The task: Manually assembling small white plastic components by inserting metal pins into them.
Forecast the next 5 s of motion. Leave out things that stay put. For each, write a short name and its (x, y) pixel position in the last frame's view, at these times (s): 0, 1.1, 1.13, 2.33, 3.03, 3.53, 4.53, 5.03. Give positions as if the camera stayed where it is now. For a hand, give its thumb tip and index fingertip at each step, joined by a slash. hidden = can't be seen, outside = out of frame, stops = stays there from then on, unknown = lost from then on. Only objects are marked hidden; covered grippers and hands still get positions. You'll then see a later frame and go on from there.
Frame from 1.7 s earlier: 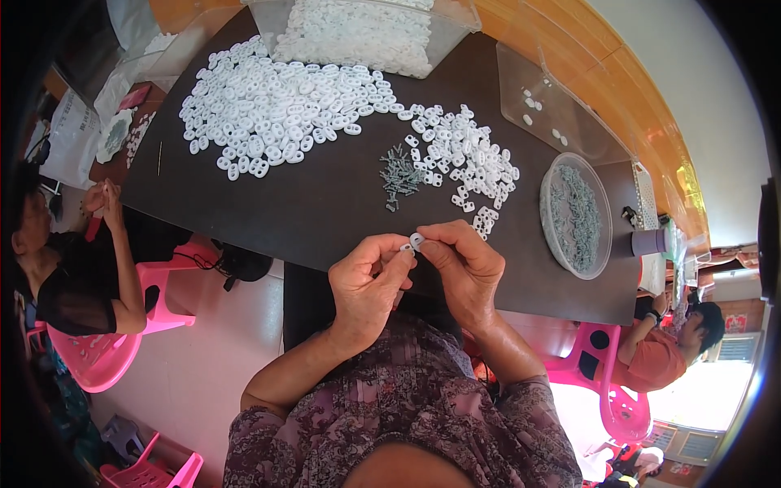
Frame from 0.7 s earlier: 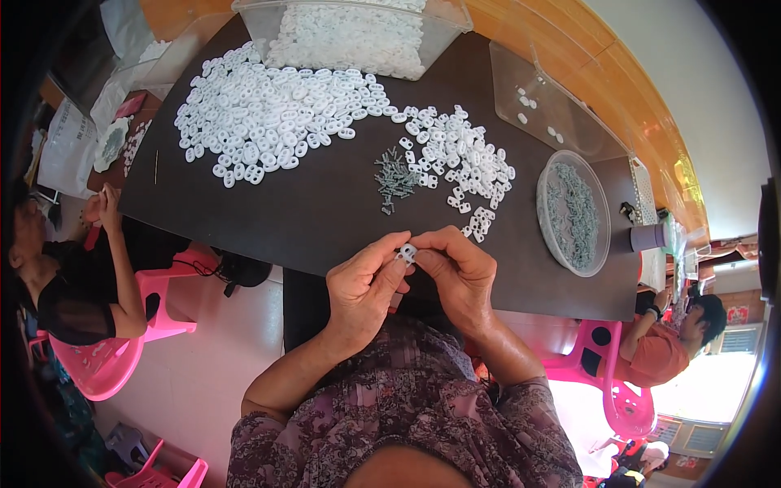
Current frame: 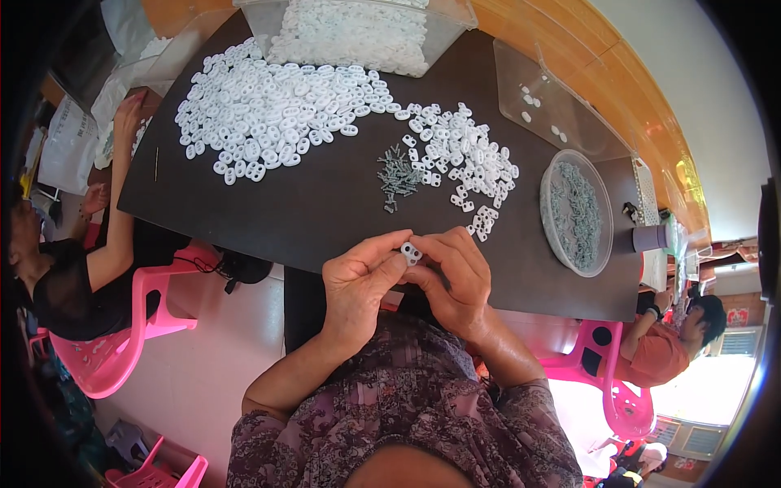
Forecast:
white oval plastic shell: (411, 253) (410, 259) (410, 259) (596, 81) hidden hidden hidden hidden
white two-hole plastic insert: (410, 254) (410, 260) (410, 260) (596, 81) hidden hidden hidden hidden
small grey metal pin: hidden hidden hidden hidden hidden (398, 210) (445, 218) (450, 216)
left hand: (403, 258)/(408, 232) (401, 264)/(407, 239) (401, 263)/(406, 239) (377, 218)/(390, 205) (379, 208)/(382, 205) (388, 214)/(386, 208) (384, 202)/(380, 204) (377, 248)/(367, 231)
right hand: (411, 268)/(417, 239) (404, 276)/(419, 243) (404, 276)/(419, 244) (595, 85)/(599, 78) (477, 163)/(476, 151) (405, 216)/(405, 213) (450, 222)/(454, 220) (457, 221)/(460, 219)

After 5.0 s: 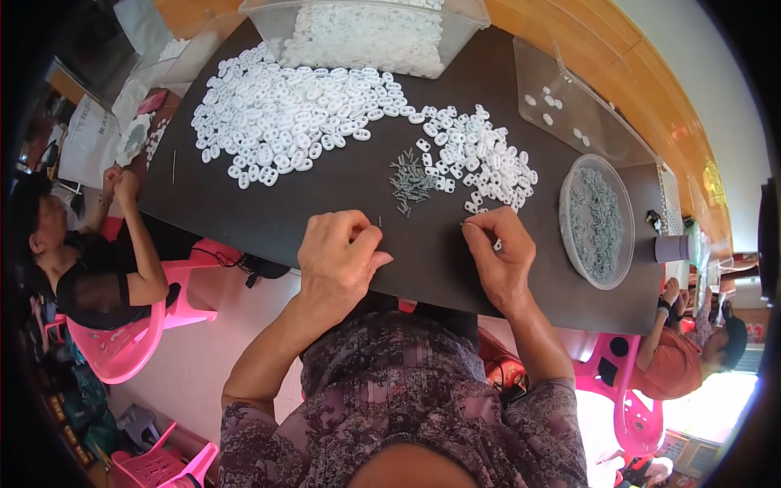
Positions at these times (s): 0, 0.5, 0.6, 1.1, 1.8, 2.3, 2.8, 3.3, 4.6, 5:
small grey metal pin: (463, 224) (463, 222) (462, 222) (469, 219) (475, 214) (494, 216) (436, 236) (426, 245) (393, 246) hidden
white two-hole plastic insert: hidden hidden hidden hidden hidden hidden (431, 240) (418, 245) (387, 247) (265, 204)
left hand: (387, 255)/(377, 239) (413, 196)/(407, 197) (424, 165)/(429, 166) (442, 152)/(447, 149) (455, 194)/(452, 189) (456, 220)/(460, 215) (426, 236)/(434, 237) (415, 246)/(424, 237) (385, 250)/(391, 239) (261, 208)/(268, 197)
right hand: (470, 229)/(473, 227) (472, 227)/(475, 225) (470, 226)/(474, 224) (476, 224)/(479, 222) (479, 221)/(482, 219) (499, 220)/(501, 218) (444, 241)/(443, 240) (436, 251)/(435, 247) (403, 251)/(402, 246) (408, 244)/(405, 235)

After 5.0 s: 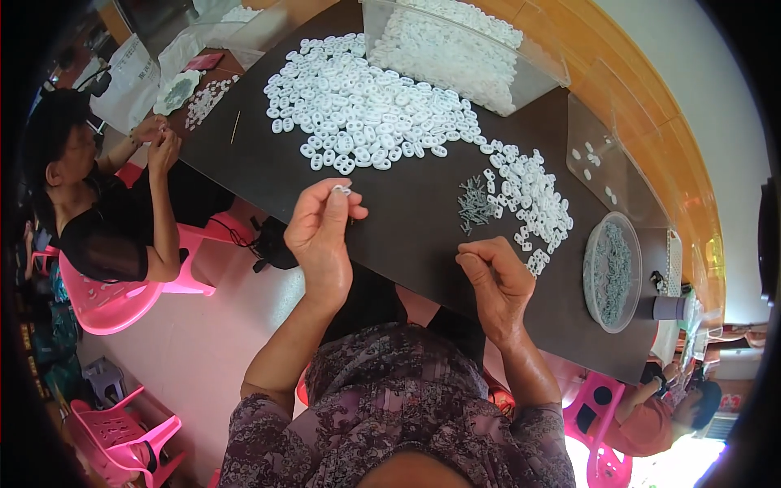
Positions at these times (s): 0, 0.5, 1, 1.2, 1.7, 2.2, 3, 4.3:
white two-hole plastic insert: (342, 189) (436, 179) (437, 184) (439, 190) (444, 204) (440, 200) (411, 186) (459, 261)
white oval plastic shell: hidden hidden hidden hidden hidden (507, 190) (500, 225) (475, 248)
left hand: (338, 192)/(346, 184) (429, 177)/(437, 174) (432, 183)/(441, 180) (434, 190)/(442, 187) (442, 203)/(449, 199) (436, 199)/(445, 195) (405, 186)/(414, 182) (458, 267)/(463, 248)
right hand: (468, 258)/(466, 249) (516, 263)/(514, 256) (524, 240)/(526, 232) (540, 225)/(541, 219) (516, 193)/(507, 182) (510, 191)/(514, 182) (501, 234)/(503, 219) (485, 253)/(483, 238)

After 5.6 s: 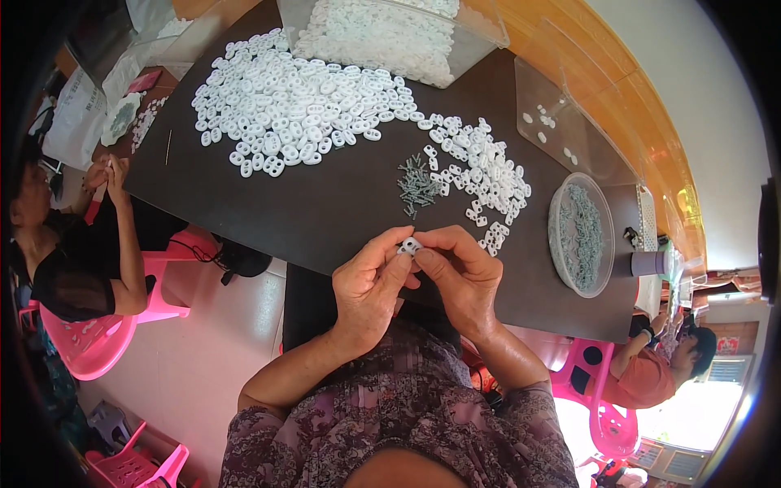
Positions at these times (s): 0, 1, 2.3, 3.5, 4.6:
white two-hole plastic insert: (404, 249) (413, 255) (410, 270) (424, 271) hidden
white oval plastic shell: (411, 245) (414, 253) (410, 269) (424, 271) hidden
left hand: (406, 256)/(408, 227) (401, 260)/(406, 233) (400, 277)/(404, 250) (415, 273)/(418, 257) (371, 185)/(370, 185)
right hand: (423, 254)/(421, 237) (414, 268)/(423, 240) (399, 286)/(419, 252) (414, 276)/(426, 259) (591, 123)/(594, 111)

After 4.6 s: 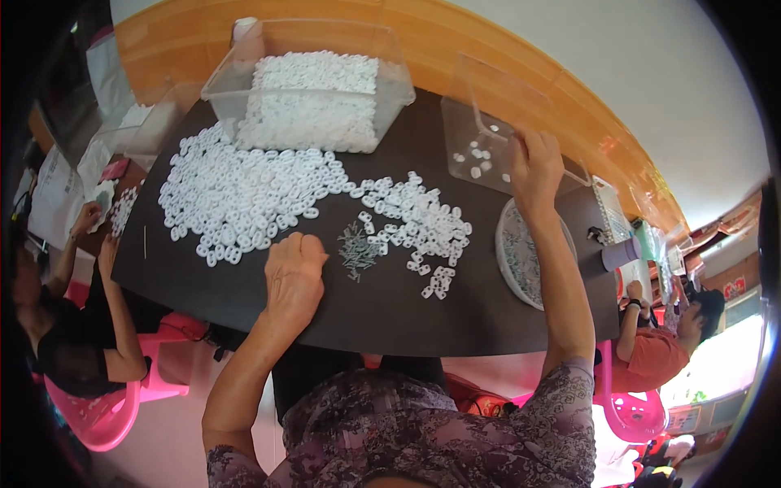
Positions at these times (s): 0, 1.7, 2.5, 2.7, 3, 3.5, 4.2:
small grey metal pin: hidden (430, 274) (382, 303) (380, 306) (382, 306) (376, 309) (373, 312)
left hand: (318, 258)/(316, 258) (381, 222)/(374, 222) (372, 301)/(374, 292) (372, 305)/(374, 300) (375, 308)/(376, 301) (370, 310)/(371, 304) (370, 314)/(369, 309)
right hand: (511, 147)/(510, 135) (436, 276)/(434, 274) (393, 307)/(392, 298) (390, 309)/(390, 300) (389, 311)/(389, 302) (383, 314)/(383, 307) (379, 314)/(378, 310)

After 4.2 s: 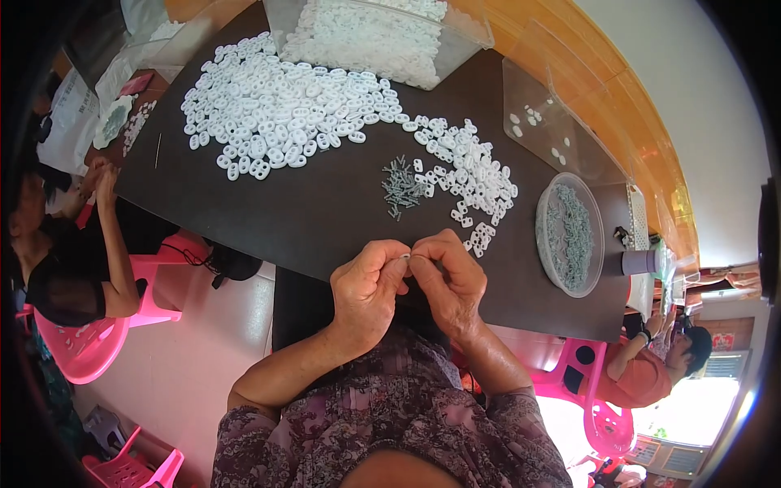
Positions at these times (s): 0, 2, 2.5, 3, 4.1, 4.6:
white oval plastic shell: hidden (429, 148) (437, 164) (427, 254) (423, 251) (416, 257)
right hand: (415, 260)/(416, 255) (435, 152)/(430, 140) (440, 171)/(438, 160) (436, 257)/(437, 245) (435, 255)/(433, 245) (427, 263)/(428, 251)

